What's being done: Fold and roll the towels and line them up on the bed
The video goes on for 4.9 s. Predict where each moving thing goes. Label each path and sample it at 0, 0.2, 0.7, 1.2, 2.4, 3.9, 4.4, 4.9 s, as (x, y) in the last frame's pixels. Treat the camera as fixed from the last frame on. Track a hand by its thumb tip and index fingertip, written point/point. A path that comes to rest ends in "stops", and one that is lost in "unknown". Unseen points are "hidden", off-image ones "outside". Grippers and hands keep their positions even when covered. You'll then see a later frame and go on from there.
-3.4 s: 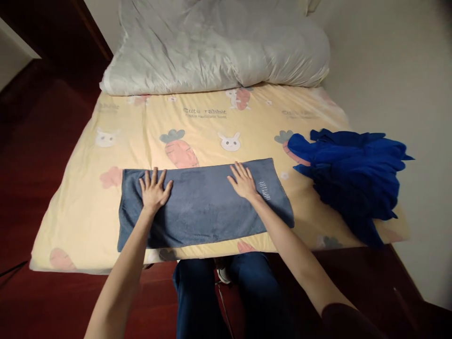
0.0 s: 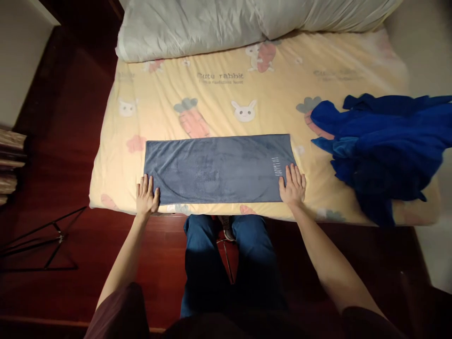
gray-blue towel: (219, 169) (219, 169) (216, 171) (214, 170) (214, 172) (239, 160) (271, 209) (296, 293)
left hand: (159, 190)/(151, 177) (158, 191)/(149, 180) (228, 228)/(221, 216) (223, 204)/(222, 204) (221, 200)/(225, 204) unknown
right hand: (284, 179)/(288, 166) (284, 179)/(289, 166) (284, 179)/(289, 166) (284, 179)/(288, 165) (217, 138)/(218, 140) unknown

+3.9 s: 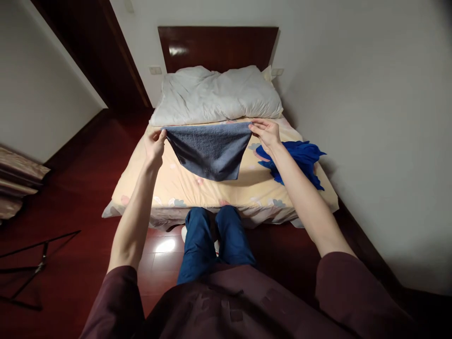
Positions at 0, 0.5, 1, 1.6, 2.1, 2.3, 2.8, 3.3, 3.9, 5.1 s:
gray-blue towel: (209, 151) (219, 161) (225, 181) (218, 153) (215, 169) (215, 175) (216, 176) (215, 178) (217, 182) (217, 178)
left hand: (166, 128)/(166, 133) (176, 128)/(172, 134) (179, 160)/(176, 161) (188, 129)/(184, 131) (193, 184)/(190, 186) (195, 193)/(193, 196) (193, 192)/(191, 197) (198, 167)/(195, 172) (198, 156)/(198, 158) (207, 162)/(205, 157)
right hand: (245, 125)/(249, 122) (268, 141)/(271, 137) (277, 165)/(280, 159) (252, 132)/(257, 131) (238, 181)/(242, 183) (236, 188)/(241, 192) (239, 192)/(244, 195) (232, 169)/(233, 170) (236, 159)/(235, 162) (223, 162)/(225, 157)

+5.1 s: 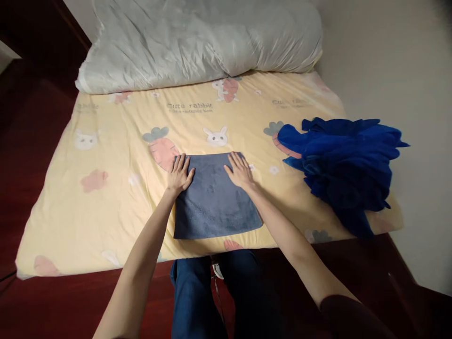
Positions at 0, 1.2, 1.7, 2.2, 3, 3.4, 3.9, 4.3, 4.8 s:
left hand: (195, 168)/(190, 156) (186, 241)/(187, 221) (181, 237)/(187, 229) (177, 236)/(184, 229) (177, 228)/(176, 236) (177, 226)/(173, 240) (179, 226)/(177, 228) (177, 226)/(174, 223) (177, 231)/(184, 223)
right hand: (223, 166)/(225, 154) (260, 214)/(260, 197) (255, 228)/(244, 218) (260, 227)/(250, 218) (256, 215)/(266, 225) (256, 213)/(261, 222) (254, 211)/(254, 216) (253, 208)/(255, 211) (255, 211)/(252, 212)

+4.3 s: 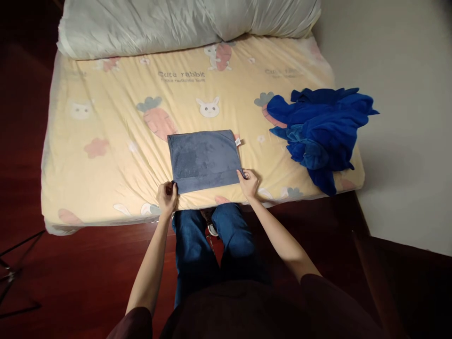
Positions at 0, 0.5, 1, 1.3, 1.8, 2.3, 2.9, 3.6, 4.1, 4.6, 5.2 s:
gray-blue towel: (206, 161) (206, 161) (205, 161) (206, 161) (205, 161) (206, 167) (206, 167) (205, 167) (205, 167) (205, 168) (207, 171)
left hand: (175, 184)/(172, 183) (175, 188)/(180, 182) (184, 194)/(180, 181) (178, 191)/(178, 180) (173, 189)/(177, 182) (171, 186)/(172, 185) (172, 187)/(171, 185) (173, 187)/(169, 183) (175, 191)/(179, 182) (179, 192)/(178, 179) (172, 186)/(170, 181)
right hand: (239, 170)/(241, 173) (241, 172)/(238, 174) (239, 177)/(235, 171) (239, 183)/(235, 170) (245, 180)/(238, 173) (244, 176)/(242, 178) (242, 176)/(242, 175) (243, 177)/(240, 174) (243, 178)/(234, 172) (240, 184)/(235, 170) (244, 178)/(243, 171)

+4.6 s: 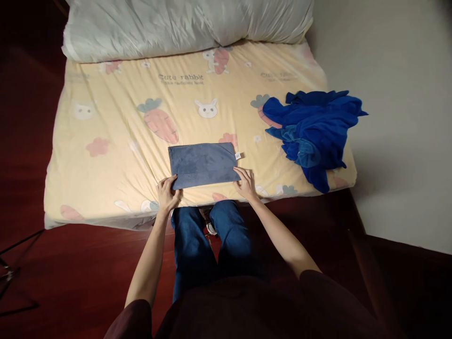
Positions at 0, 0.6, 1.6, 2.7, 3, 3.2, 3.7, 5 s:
gray-blue towel: (203, 166) (205, 169) (204, 173) (205, 172) (204, 172) (204, 174) (204, 179) (205, 181)
left hand: (178, 189)/(178, 177) (172, 183)/(170, 178) (172, 184)/(170, 185) (181, 191)/(179, 181) (176, 186)/(176, 178) (173, 184)/(173, 178) (169, 182)/(168, 177) (186, 183)/(182, 170)
right hand: (237, 181)/(232, 168) (240, 175)/(240, 170) (238, 175)/(240, 175) (237, 183)/(233, 172) (240, 179)/(233, 171) (239, 178)/(236, 172) (239, 176)/(240, 170) (228, 177)/(222, 169)

